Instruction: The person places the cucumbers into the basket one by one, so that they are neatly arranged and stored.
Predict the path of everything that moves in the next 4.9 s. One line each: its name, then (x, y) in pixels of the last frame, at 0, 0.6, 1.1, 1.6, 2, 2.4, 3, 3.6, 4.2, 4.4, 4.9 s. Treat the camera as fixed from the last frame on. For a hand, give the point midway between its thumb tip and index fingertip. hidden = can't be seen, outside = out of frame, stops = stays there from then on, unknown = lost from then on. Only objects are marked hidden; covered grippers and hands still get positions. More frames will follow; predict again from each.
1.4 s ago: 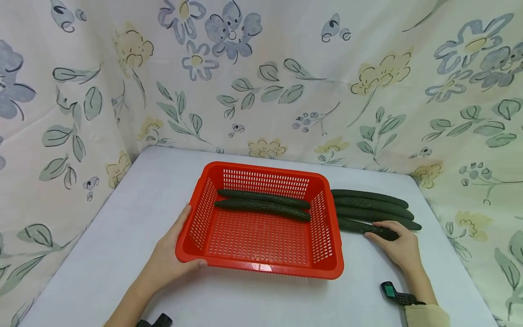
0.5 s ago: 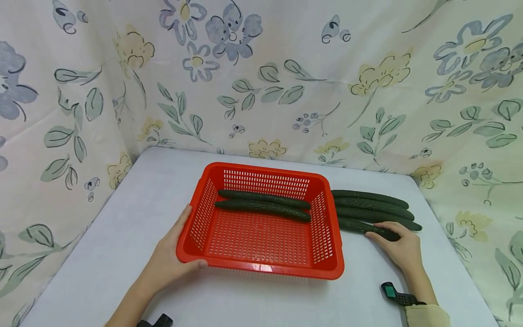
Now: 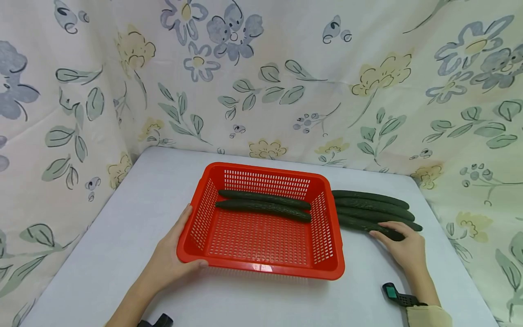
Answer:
dark green cucumber: (368, 226) (375, 224) (379, 221) (381, 219) (381, 216) (378, 213) (375, 207) (370, 200) (352, 188) (344, 184) (327, 172)
right hand: (376, 230) (383, 227) (386, 225) (388, 222) (387, 220) (384, 217) (380, 211) (374, 203) (355, 189) (347, 185) (332, 172)

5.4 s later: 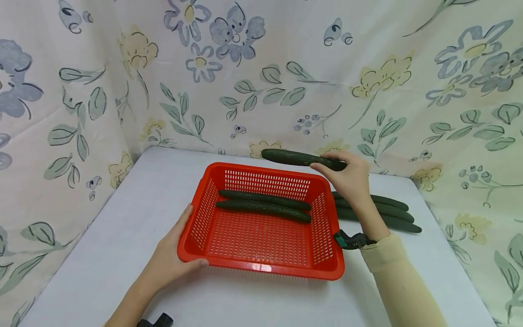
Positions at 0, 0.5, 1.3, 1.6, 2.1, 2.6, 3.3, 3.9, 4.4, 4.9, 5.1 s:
dark green cucumber: (311, 161) (290, 160) (270, 175) (266, 190) (260, 201) (260, 209) (260, 215) stops
right hand: (317, 161) (294, 160) (270, 175) (264, 189) (256, 202) (256, 208) (259, 218) (258, 220) (260, 210) (285, 185) (303, 181)

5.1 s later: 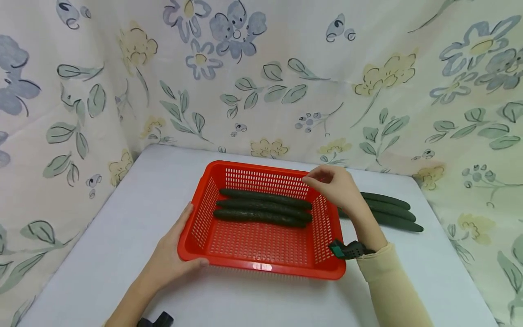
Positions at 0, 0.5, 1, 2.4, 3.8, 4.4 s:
right hand: (304, 180) (343, 184) (362, 191) (385, 208) (379, 220) (380, 221)

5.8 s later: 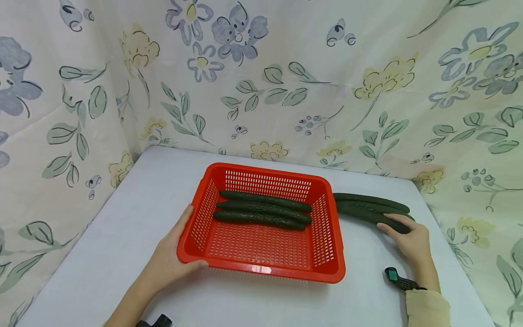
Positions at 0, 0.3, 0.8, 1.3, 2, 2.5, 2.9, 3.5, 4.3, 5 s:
dark green cucumber: (378, 218) (380, 214) (384, 209) (387, 202) (381, 193) (365, 190) (355, 188) (333, 176) (301, 172) (278, 172)
right hand: (383, 221) (387, 217) (392, 212) (394, 204) (386, 194) (370, 193) (359, 189) (340, 177) (307, 173) (283, 173)

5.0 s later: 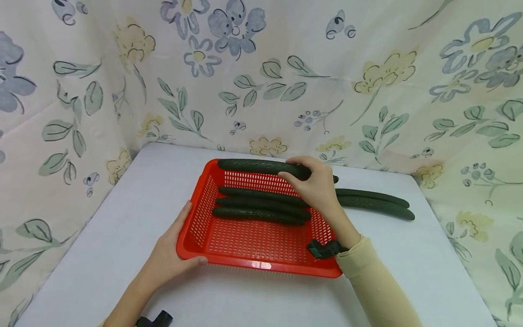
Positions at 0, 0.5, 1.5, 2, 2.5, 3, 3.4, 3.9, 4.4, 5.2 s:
dark green cucumber: (277, 168) (270, 178) (261, 211) (260, 222) stops
right hand: (282, 169) (274, 179) (260, 213) (264, 227) (263, 229) (263, 231) (263, 219) (283, 188) (330, 180) (354, 191)

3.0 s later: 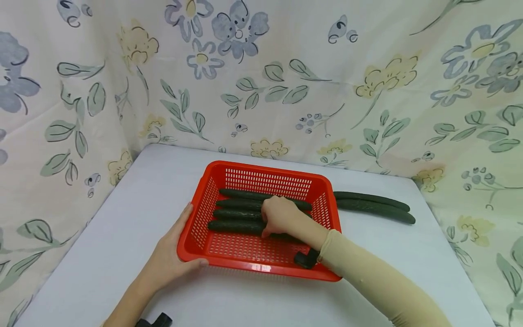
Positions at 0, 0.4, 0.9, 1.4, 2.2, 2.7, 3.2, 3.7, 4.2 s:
right hand: (263, 233) (264, 221) (284, 190) (331, 183) (355, 194) (377, 196) (386, 199) (384, 207) (378, 211)

